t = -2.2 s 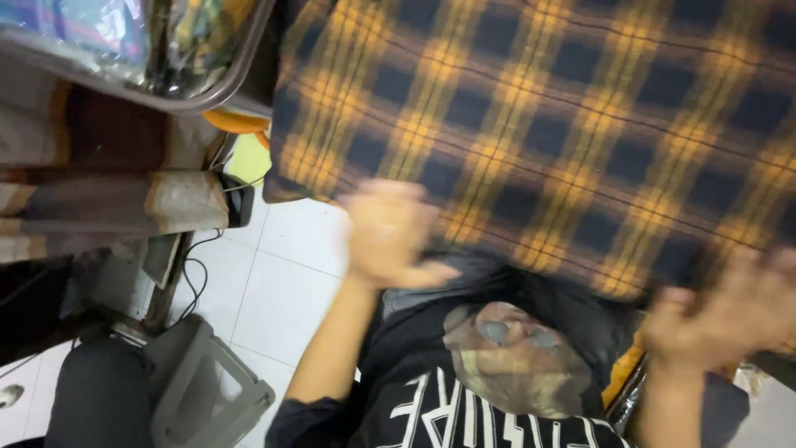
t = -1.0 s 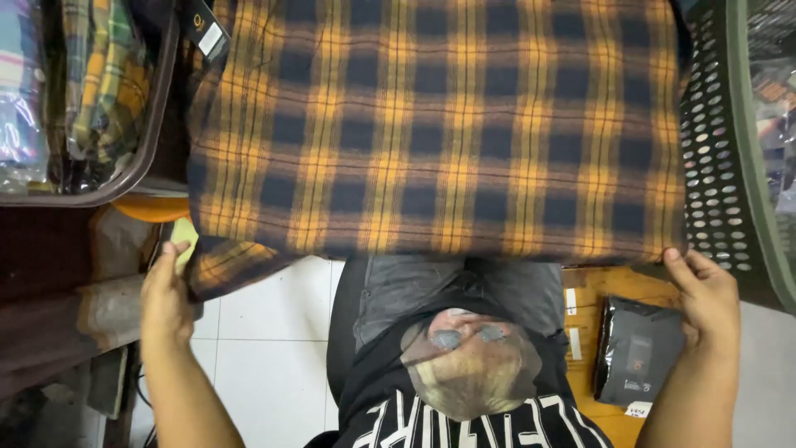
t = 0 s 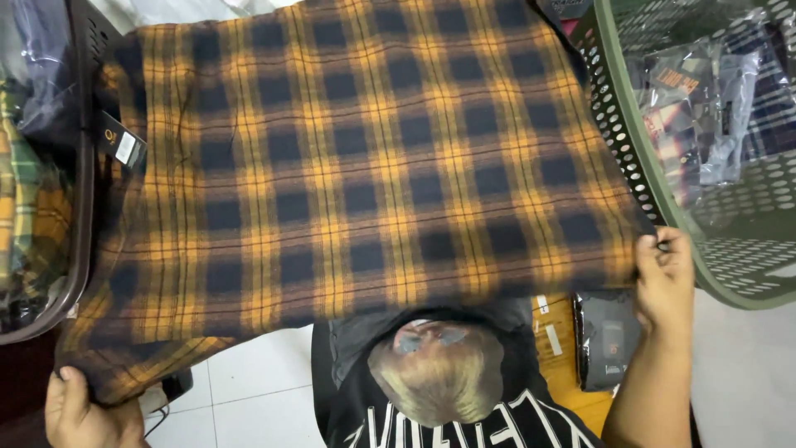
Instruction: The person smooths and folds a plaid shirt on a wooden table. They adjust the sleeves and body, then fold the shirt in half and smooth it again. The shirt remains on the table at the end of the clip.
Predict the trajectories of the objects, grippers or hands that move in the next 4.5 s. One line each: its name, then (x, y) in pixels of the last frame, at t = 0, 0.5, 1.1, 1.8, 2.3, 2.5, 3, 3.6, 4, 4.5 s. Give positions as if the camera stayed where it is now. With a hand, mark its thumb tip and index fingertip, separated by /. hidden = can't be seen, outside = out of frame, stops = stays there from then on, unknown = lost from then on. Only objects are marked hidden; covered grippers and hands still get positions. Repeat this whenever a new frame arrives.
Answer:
orange and navy plaid shirt: (361, 168) (367, 172) (367, 182) (311, 99) (319, 89) (337, 101) (338, 81) (320, 85) (323, 105) (294, 118)
left hand: (65, 364)/(70, 334) (132, 371)/(156, 360) (102, 423)/(112, 382) (77, 174)/(28, 159) (149, 182)/(78, 154) (261, 274)/(205, 273) (129, 130)/(110, 138) (151, 201)/(80, 199) (98, 238)/(85, 238) (91, 270)/(75, 272)
right hand: (649, 238)/(654, 237) (620, 300)/(604, 292) (705, 318)/(715, 336) (641, 100)/(625, 87) (530, 144)/(542, 88) (493, 169)/(497, 128) (490, 167)/(496, 124) (497, 157)/(511, 97) (481, 177)/(497, 124) (492, 189)/(496, 127)

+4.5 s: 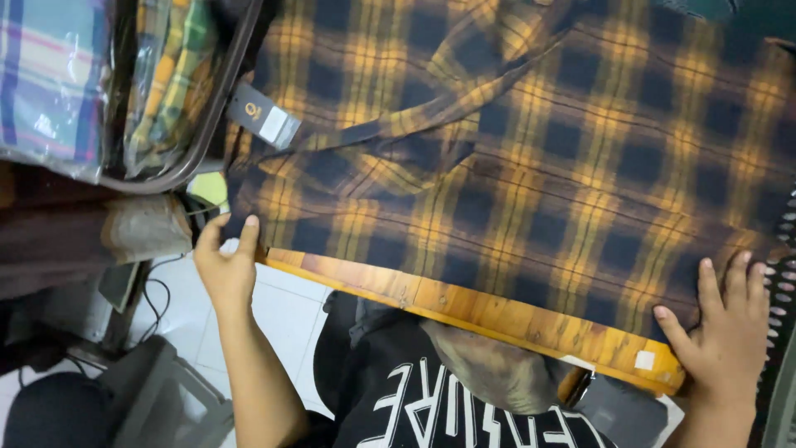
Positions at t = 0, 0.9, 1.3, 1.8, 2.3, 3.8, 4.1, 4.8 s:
orange and navy plaid shirt: (504, 156) (512, 161) (517, 163) (517, 163) (447, 158) (408, 130) (415, 144) (411, 131)
left hand: (246, 223)/(231, 218) (229, 217)/(230, 224) (230, 216)/(230, 220) (225, 222)/(224, 219) (232, 225)/(219, 210) (122, 279)/(122, 282) (142, 348)/(67, 368) (252, 220)/(222, 229)
right hand: (661, 313)/(706, 259) (545, 278)/(549, 266) (571, 267)/(572, 263) (506, 260)/(504, 257) (399, 151)/(412, 156) (339, 88)/(347, 90) (311, 190)/(306, 197) (267, 235)/(233, 190)

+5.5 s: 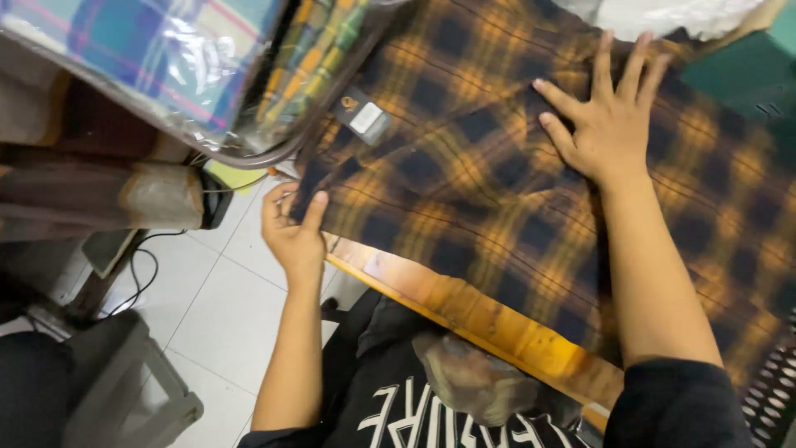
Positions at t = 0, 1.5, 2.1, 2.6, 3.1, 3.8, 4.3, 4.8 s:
orange and navy plaid shirt: (547, 180) (582, 202) (622, 210) (596, 200) (594, 210) (614, 229) (593, 207) (598, 198)
left hand: (321, 194)/(295, 189) (560, 325)/(570, 275) (480, 249)/(438, 199) (444, 234)/(393, 187) (402, 209)/(371, 191) (375, 221)/(358, 180) (345, 232)/(354, 176) (571, 273)/(594, 223)
right hand: (537, 113)/(536, 74) (773, 344)/outside (754, 139)/outside (768, 81)/(775, 54) (732, 316)/(726, 290) outside (726, 386)/(735, 332) (714, 322)/(748, 291)

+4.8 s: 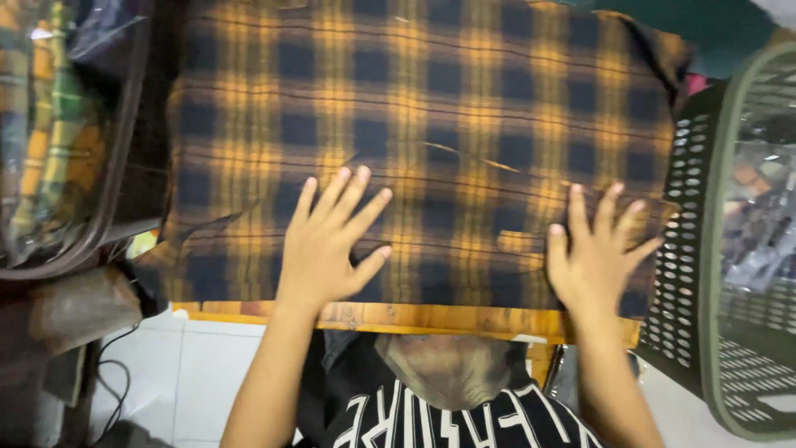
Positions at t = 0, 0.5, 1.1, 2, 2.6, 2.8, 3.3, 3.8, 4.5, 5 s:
orange and navy plaid shirt: (417, 156) (427, 156) (437, 164) (432, 175) (392, 175) (359, 184) (276, 192) (301, 195) (386, 171) (420, 155)
small white sticker: hidden hidden hidden (117, 272) (117, 272) (117, 272) (138, 272) hidden hidden hidden
left hand: (384, 248)/(379, 193) (373, 233)/(350, 179) (290, 247)/(254, 204) (121, 290)/(119, 278) (112, 285)/(106, 270) (123, 280)/(102, 271) (133, 290)/(114, 287) (118, 268)/(117, 264) (111, 275)/(111, 274) (209, 258)/(173, 241)
right hand: (558, 231)/(577, 188) (601, 243)/(618, 205) (602, 259)/(628, 223) (663, 240)/(650, 235) unknown

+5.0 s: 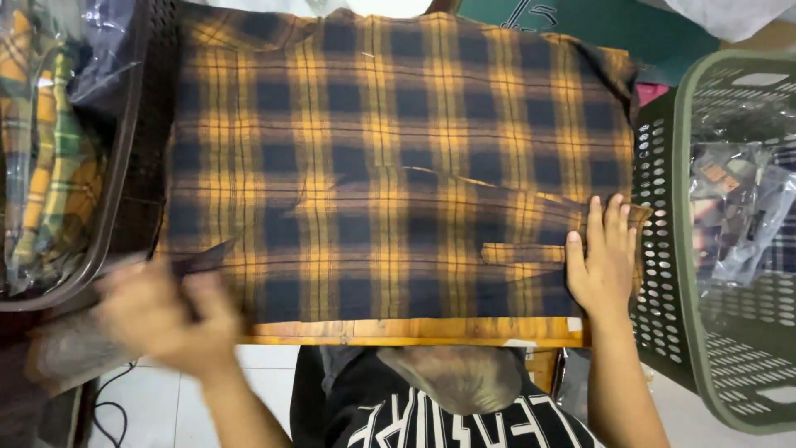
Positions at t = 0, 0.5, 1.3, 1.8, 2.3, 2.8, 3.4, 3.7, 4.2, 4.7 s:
orange and navy plaid shirt: (398, 174) (385, 167) (399, 165) (401, 168) (379, 177) (370, 219) (380, 205) (375, 216) (375, 220) (383, 210)
left hand: (196, 283)/(161, 269) (327, 272)/(309, 225) outside outside (114, 63)/(70, 79) (151, 256)/(122, 260) (328, 166)/(329, 145) (379, 188)/(370, 123) (360, 214)/(333, 131) (296, 100)/(288, 120)
right hand: (576, 238)/(598, 200) (571, 235)/(595, 199) (591, 72)/(598, 23) (615, 64)/(624, 55) (685, 116)/(660, 102) (642, 233)/(626, 217) (658, 155)/(620, 149) (549, 159)/(566, 153) (579, 146)/(608, 150) (627, 123)/(647, 138)

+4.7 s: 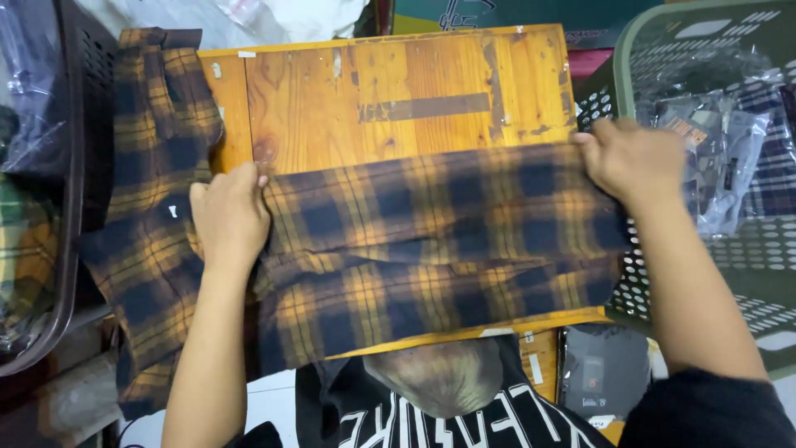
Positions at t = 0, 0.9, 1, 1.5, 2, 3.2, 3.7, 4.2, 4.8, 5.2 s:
orange and navy plaid shirt: (361, 261) (374, 252) (372, 256) (386, 251) (386, 247) (374, 270) (372, 277) (373, 277) (370, 274) (382, 268)
left hand: (256, 175)/(252, 194) (273, 289)/(304, 271) (272, 291)/(311, 267) (374, 302)/(350, 289) (459, 282)/(465, 237) (428, 285)/(422, 235) (426, 289)/(418, 239) (428, 294)/(420, 241) (553, 215)/(546, 176) (573, 226)/(582, 227)
right hand: (580, 132)/(603, 139) (608, 243)/(595, 238) (614, 246)/(598, 238) (595, 213)/(599, 210) (623, 169)/(632, 165) (539, 211)/(522, 182) (549, 191)/(551, 191) (691, 155)/(678, 128) (583, 211)/(594, 200) (656, 199)/(669, 194)

